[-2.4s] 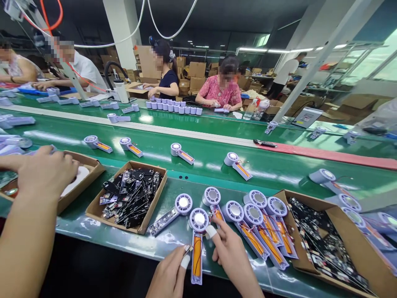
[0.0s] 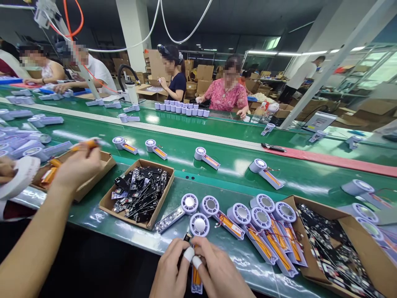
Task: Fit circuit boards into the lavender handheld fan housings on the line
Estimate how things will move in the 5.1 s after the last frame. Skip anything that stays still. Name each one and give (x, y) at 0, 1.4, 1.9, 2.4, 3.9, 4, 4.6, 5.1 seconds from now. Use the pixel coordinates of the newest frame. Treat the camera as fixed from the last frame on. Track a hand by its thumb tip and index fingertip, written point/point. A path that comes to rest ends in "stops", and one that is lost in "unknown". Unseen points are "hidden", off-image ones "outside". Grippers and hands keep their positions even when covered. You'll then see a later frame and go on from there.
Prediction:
lavender fan housing: (198, 236) (196, 220) (198, 240) (198, 237) (200, 247) stops
black circuit board: (187, 238) hidden hidden (185, 241) (187, 250) (188, 250) (191, 251) (217, 272)
right hand: (200, 260)/(189, 249) (194, 241)/(186, 232) (224, 241)/(215, 231) (203, 238)/(196, 239) (203, 245)/(196, 250) (202, 245)/(196, 249) (196, 246)/(191, 252) (205, 239)/(206, 241)

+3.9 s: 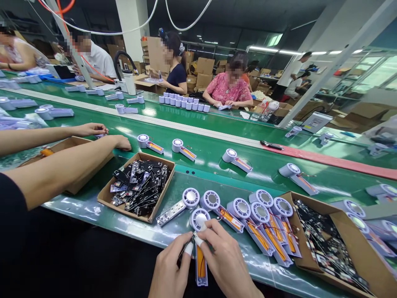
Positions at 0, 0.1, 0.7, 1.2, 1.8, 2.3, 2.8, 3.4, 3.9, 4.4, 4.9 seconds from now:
lavender fan housing: (200, 240) (201, 240) (201, 239) (202, 238) (194, 239) (196, 228) (200, 239) (201, 232) (203, 234) stops
black circuit board: (188, 243) (188, 244) (192, 245) (218, 264) (216, 248) (199, 261) (213, 261) (212, 245) (216, 251) (209, 247) (217, 253)
left hand: (189, 248)/(195, 236) (187, 253)/(195, 238) (187, 247)/(203, 245) (199, 245)/(197, 231) (195, 234)/(198, 231) (197, 231)/(193, 220) (201, 246)/(200, 228) (199, 231)/(204, 238) (203, 235)/(206, 230) (201, 231)/(205, 228) (205, 230)/(204, 222)
right hand: (203, 239)/(197, 244) (203, 239)/(197, 243) (197, 240)/(192, 246) (206, 233)/(207, 235) (208, 241)/(210, 228) (195, 264)/(200, 263) (212, 240)/(211, 267) (211, 252)/(210, 235) (214, 258)/(214, 234) (215, 262)/(213, 240) (220, 262)/(215, 238)

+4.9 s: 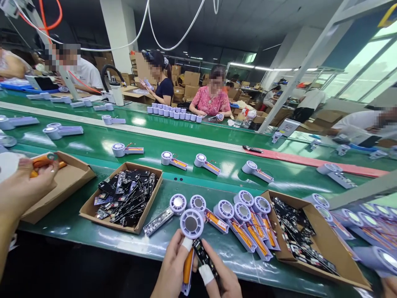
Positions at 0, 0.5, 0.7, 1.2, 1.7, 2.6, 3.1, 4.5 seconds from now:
lavender fan housing: (190, 242) (193, 232) (191, 230) (188, 229) (192, 229) (193, 220) stops
black circuit board: (205, 258) (200, 249) (199, 249) (192, 244) (194, 243) (199, 233) stops
left hand: (192, 235)/(192, 229) (192, 237)/(191, 226) (187, 239)/(186, 224) (185, 240)/(182, 226) (190, 237)/(193, 230) (169, 244)/(169, 227) (167, 245)/(170, 230) (166, 240)/(170, 223)
right hand: (208, 267)/(203, 243) (205, 265)/(204, 240) (202, 262)/(203, 236) (196, 264)/(199, 237) (197, 262)/(201, 236) (198, 243)/(199, 223) (198, 248)/(195, 230) (198, 242)/(192, 225)

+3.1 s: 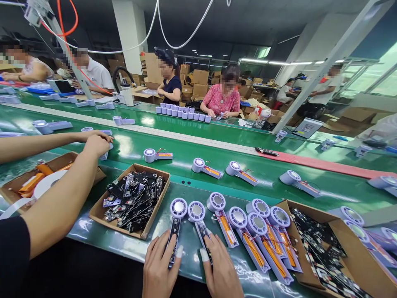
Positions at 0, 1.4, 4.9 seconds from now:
lavender fan housing: (200, 226) (200, 225) (241, 157)
lavender fan housing with circuit board: (176, 225) (177, 225) (231, 156)
black circuit board: (205, 238) (205, 241) (244, 163)
lavender fan housing: (221, 217) (221, 217) (221, 209)
lavender fan housing: (247, 235) (247, 235) (244, 199)
lavender fan housing: (268, 245) (268, 245) (262, 204)
lavender fan housing: (206, 169) (206, 169) (237, 172)
left hand: (174, 252)/(177, 237) (173, 247)/(177, 229) (266, 233)/(262, 203)
right hand: (206, 258)/(203, 238) (206, 251)/(200, 232) (239, 173)/(241, 169)

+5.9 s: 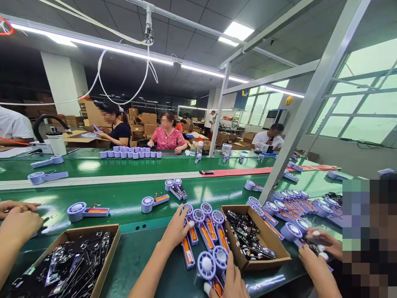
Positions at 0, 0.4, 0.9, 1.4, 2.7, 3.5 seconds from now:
lavender fan housing: (187, 250) (181, 238) (187, 240) (187, 244) stops
lavender fan housing: (205, 224) (206, 253) (203, 251) hidden (208, 270) (208, 270)
lavender fan housing: (217, 221) (220, 252) hidden hidden (225, 275) (225, 275)
lavender fan housing: (154, 202) (154, 202) (154, 202) (139, 203) (152, 287) (158, 274)
lavender fan housing: (87, 212) (87, 212) (87, 212) (87, 212) outside outside
left hand: (191, 222)/(190, 209) (186, 204)/(184, 201) (176, 221)/(176, 214) (115, 235)/(115, 227) (82, 283)/(94, 274) unknown

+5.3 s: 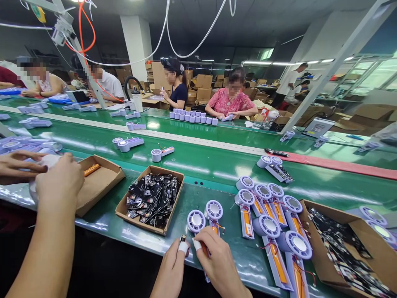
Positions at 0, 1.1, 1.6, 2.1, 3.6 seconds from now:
lavender fan housing: (197, 228) (199, 230) (198, 232) (198, 238) (195, 237)
right hand: (201, 244)/(194, 245) (199, 246)/(192, 247) (197, 244)/(192, 248) (195, 246)/(190, 250) (214, 253)/(195, 246)

